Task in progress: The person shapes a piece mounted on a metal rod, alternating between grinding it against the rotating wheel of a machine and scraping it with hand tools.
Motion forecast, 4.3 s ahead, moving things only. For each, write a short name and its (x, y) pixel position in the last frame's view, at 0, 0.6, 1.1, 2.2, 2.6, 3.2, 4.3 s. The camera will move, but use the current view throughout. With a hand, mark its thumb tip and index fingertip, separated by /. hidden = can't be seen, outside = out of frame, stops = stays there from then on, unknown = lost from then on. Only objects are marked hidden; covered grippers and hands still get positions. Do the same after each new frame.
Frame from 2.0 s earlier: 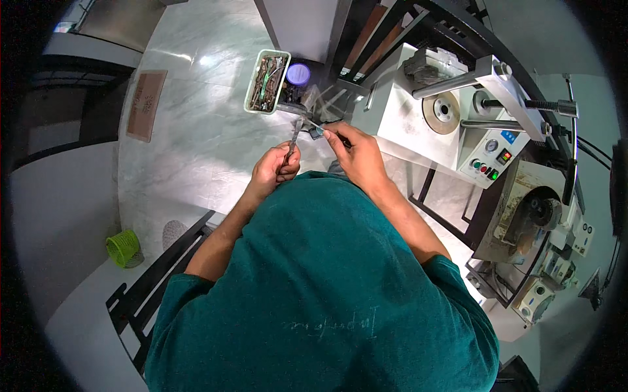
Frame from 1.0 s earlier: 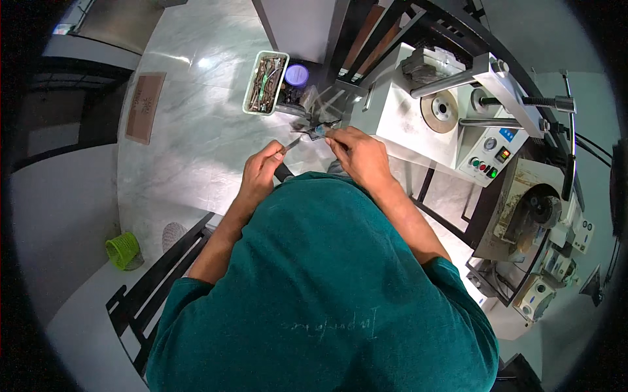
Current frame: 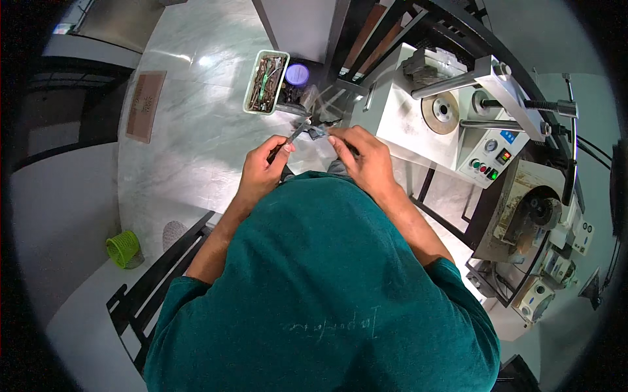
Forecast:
flat steel scraping knife: (332, 138) (344, 125) (334, 133) (351, 128) (335, 136) (342, 131) (305, 115)
left hand: (289, 146)/(292, 150) (290, 149)/(294, 154) (290, 147)/(289, 143) (287, 147)/(284, 145) (288, 146)/(285, 144) (282, 143)/(290, 146) (275, 148)/(291, 155)
right hand: (335, 140)/(334, 132) (345, 136)/(346, 127) (338, 139)/(337, 132) (352, 134)/(354, 128) (334, 141)/(334, 135) (341, 134)/(344, 136) (301, 128)/(298, 121)

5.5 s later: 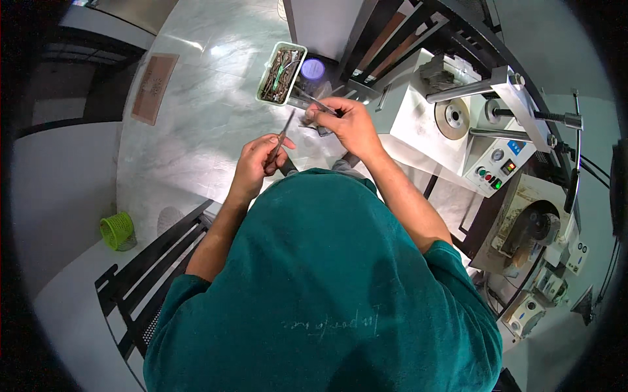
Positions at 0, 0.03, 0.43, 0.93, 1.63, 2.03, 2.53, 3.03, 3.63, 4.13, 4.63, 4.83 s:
metal spatula with darkened shaft: (281, 138) (278, 137) (238, 135) (258, 153) (414, 148) (473, 150) hidden hidden (472, 146) hidden hidden hidden
flat steel scraping knife: (318, 103) (319, 101) (321, 108) (345, 92) (361, 131) (315, 126) (253, 154) (251, 159) (248, 159) (251, 158) (246, 164) (249, 162)
left hand: (274, 137)/(292, 147) (269, 137)/(287, 145) (232, 135)/(249, 136) (255, 122)/(257, 107) (365, 103)/(383, 107) (315, 102)/(329, 107) (261, 151)/(261, 160) (261, 160)/(257, 166) (258, 160)/(254, 165) (261, 158)/(257, 166) (257, 167)/(253, 173) (259, 166)/(256, 171)
right hand: (310, 116)/(310, 113) (312, 115)/(312, 112) (312, 114)/(313, 111) (344, 103)/(339, 101) (381, 140)/(383, 123) (470, 149)/(470, 144) (453, 132)/(455, 127) (456, 124)/(456, 121) (481, 145)/(471, 146) (449, 126)/(454, 123) (447, 126)/(447, 123) (449, 126)/(450, 116)

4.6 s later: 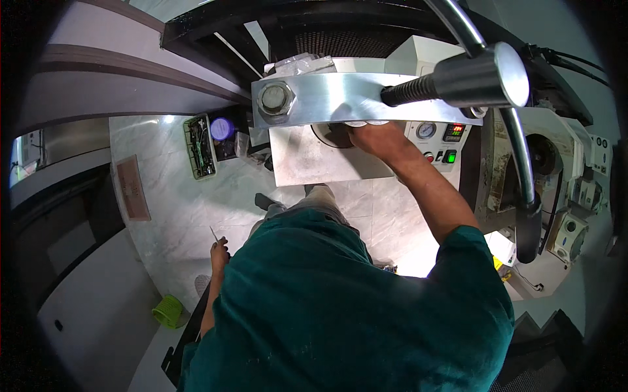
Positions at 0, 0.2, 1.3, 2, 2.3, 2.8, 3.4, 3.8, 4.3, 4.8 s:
right hand: (349, 126)/(350, 119) (352, 124)/(347, 111) (348, 128)/(350, 116) (358, 126)/(364, 128) (399, 136)/(382, 138) (353, 123)/(357, 119) (346, 124)/(343, 115) (396, 140)/(385, 135) (356, 128)/(355, 123) (357, 125)/(355, 121)

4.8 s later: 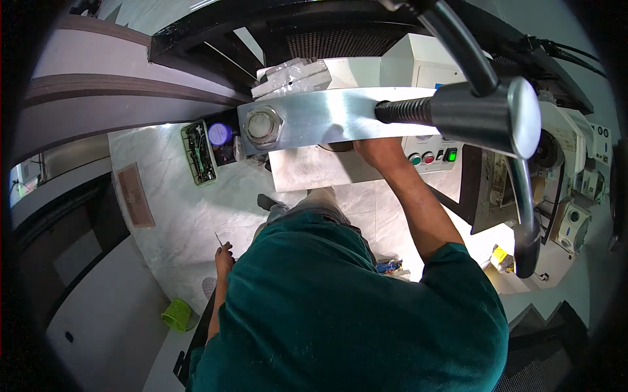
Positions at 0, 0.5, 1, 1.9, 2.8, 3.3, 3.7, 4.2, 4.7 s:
metal spatula with darkened shaft: hidden hidden hidden hidden hidden (388, 144) (379, 145) (367, 146) (354, 148)
flat steel scraping knife: (221, 244) (221, 243) (220, 241) (218, 238) (222, 245) (217, 238) (219, 236) (223, 242) (213, 229)
left hand: (229, 243)/(230, 246) (230, 243)/(232, 244) (229, 240)/(231, 242) (227, 236)/(229, 240) (229, 243)/(232, 246) (223, 236)/(226, 240) (227, 235)/(229, 238) (232, 242)/(234, 245) (225, 229)/(217, 229)
right hand: (354, 127)/(352, 124) (354, 128)/(354, 125) (352, 127)/(353, 127) (373, 131)/(371, 127) (344, 127)/(345, 124) (389, 136)/(380, 138) (346, 124)/(348, 117) (342, 126)/(343, 120) (371, 140)/(359, 146)

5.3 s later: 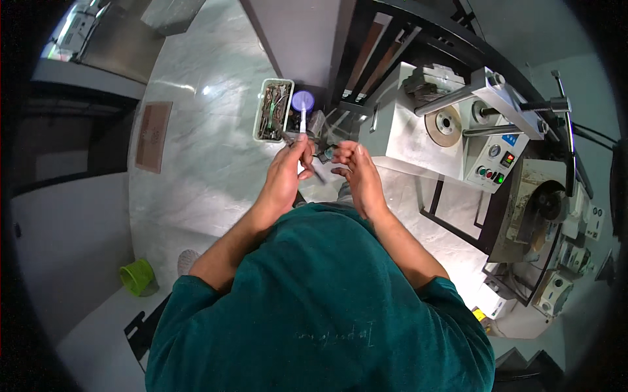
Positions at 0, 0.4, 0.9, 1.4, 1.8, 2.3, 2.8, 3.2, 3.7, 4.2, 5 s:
metal spatula with darkened shaft: (310, 164) (288, 163) (287, 165) (296, 168) (295, 175) (294, 176) (291, 177) (286, 180) (286, 177) (291, 175) (291, 174)
flat steel scraping knife: (302, 132) (303, 140) (329, 145) (329, 152) (340, 139) (323, 157) (327, 154) (318, 161) (336, 152) (327, 154) (329, 150)
left hand: (299, 135)/(305, 159) (296, 158)/(303, 176) (283, 166)/(295, 176) (296, 171)/(302, 185) (293, 179)/(298, 193) (294, 179)/(298, 194) (293, 181)/(296, 194) (294, 183)/(291, 184) (293, 183)/(295, 186) (291, 180)/(299, 184) (287, 178)/(297, 190)
right hand: (357, 147)/(339, 146) (314, 136)/(307, 137) (326, 153)/(325, 148) (331, 158)/(332, 150) (340, 147)/(342, 141) (323, 163)/(325, 156) (329, 158)/(329, 154) (322, 167)/(323, 158) (333, 155)/(333, 152) stops

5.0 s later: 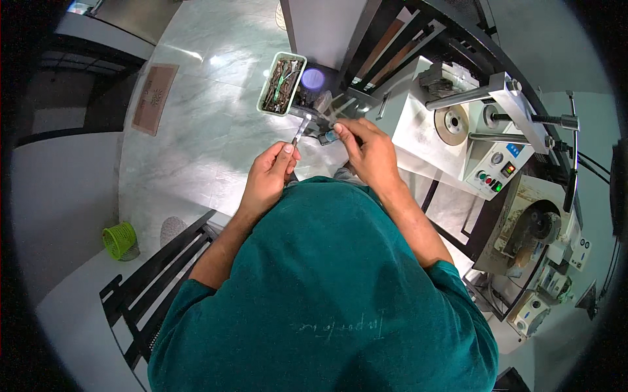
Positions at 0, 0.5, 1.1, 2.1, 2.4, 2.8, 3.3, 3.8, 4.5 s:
flat steel scraping knife: (339, 124) (330, 129) (343, 126) (341, 133) (341, 134) (353, 129) (340, 135) stops
left hand: (290, 146)/(299, 161) (293, 147)/(299, 160) (296, 146)/(296, 150) (299, 146)/(300, 143) (296, 146)/(300, 144) (296, 149)/(298, 143) (298, 149)/(301, 144) (298, 149)/(304, 147) (296, 146)/(310, 156)
right hand: (338, 130)/(338, 126) (334, 133)/(334, 130) (343, 130)/(344, 127) (341, 137)/(341, 134) (343, 138)/(343, 133) (351, 135)/(353, 130) (342, 142)/(344, 133) (344, 141)/(343, 136) (343, 136)/(342, 132)

